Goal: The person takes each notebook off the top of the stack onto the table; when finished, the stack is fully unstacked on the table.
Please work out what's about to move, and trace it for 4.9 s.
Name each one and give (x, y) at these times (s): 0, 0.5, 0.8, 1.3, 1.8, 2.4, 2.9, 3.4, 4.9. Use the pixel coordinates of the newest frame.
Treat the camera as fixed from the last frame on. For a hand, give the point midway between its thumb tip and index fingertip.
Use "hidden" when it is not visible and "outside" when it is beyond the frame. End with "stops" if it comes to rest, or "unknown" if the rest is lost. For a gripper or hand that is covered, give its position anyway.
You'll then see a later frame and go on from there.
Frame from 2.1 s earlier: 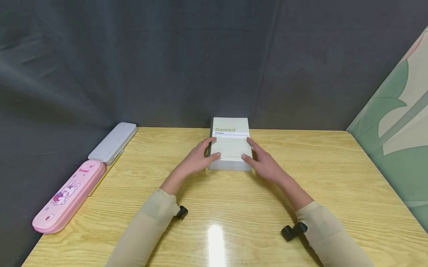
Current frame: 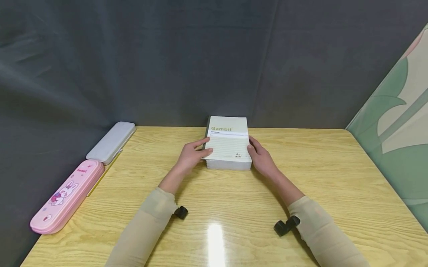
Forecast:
beige Gambit notebook: (226, 137) (221, 138) (216, 138) (204, 140) (184, 142) (163, 147) (152, 148) (150, 149) (147, 151)
left hand: (216, 144) (209, 142) (204, 144) (191, 146) (171, 148) (150, 153) (139, 153) (136, 153) (130, 153)

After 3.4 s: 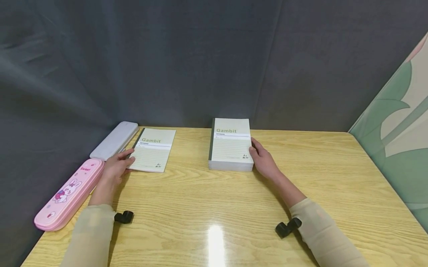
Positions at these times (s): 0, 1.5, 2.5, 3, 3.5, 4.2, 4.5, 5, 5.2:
left hand: (138, 153) (133, 152) (170, 144) (199, 145) (216, 145) (220, 146) (219, 146) (214, 145) (212, 144)

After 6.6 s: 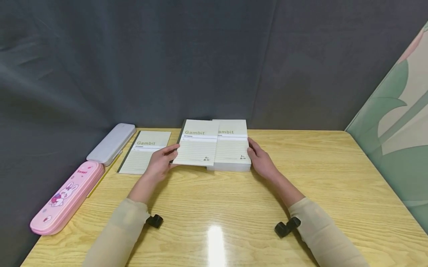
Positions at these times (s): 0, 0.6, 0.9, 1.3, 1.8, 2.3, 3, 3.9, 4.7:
beige Gambit notebook: (197, 142) (188, 143) (186, 146) (186, 150) (185, 153) stops
left hand: (183, 148) (174, 150) (173, 152) (173, 154) (173, 157) (172, 158) (194, 150) (218, 147) (218, 148)

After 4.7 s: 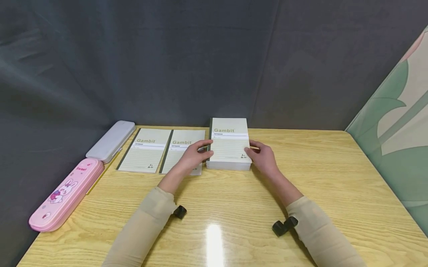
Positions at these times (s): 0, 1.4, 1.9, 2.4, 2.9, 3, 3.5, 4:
beige Gambit notebook: (229, 139) (235, 141) (240, 142) (256, 143) (264, 143) (266, 144) (271, 145) (270, 149)
right hand: (252, 145) (256, 146) (263, 146) (277, 150) (284, 149) (286, 150) (290, 151) (291, 152)

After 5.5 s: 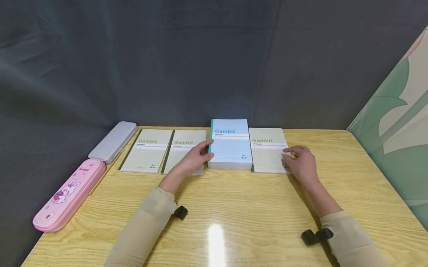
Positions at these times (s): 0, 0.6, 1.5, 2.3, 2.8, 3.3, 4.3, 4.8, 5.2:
blue Gambit notebook: (229, 140) (229, 140) (229, 140) (230, 140) (234, 141) (238, 143) (271, 145) (289, 149) (300, 150)
right hand: (288, 154) (260, 150) (251, 151) (253, 150) (256, 150) (260, 151) (292, 152) (311, 156) unknown

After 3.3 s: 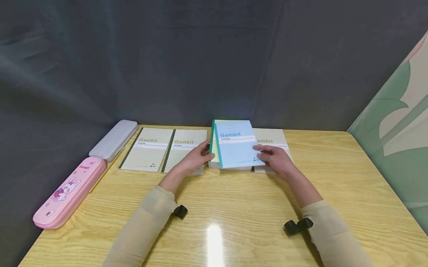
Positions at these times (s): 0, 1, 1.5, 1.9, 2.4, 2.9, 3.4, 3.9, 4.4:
blue Gambit notebook: (238, 143) (271, 145) (289, 149) (300, 151) (314, 152) stops
right hand: (260, 151) (293, 153) (311, 157) unknown

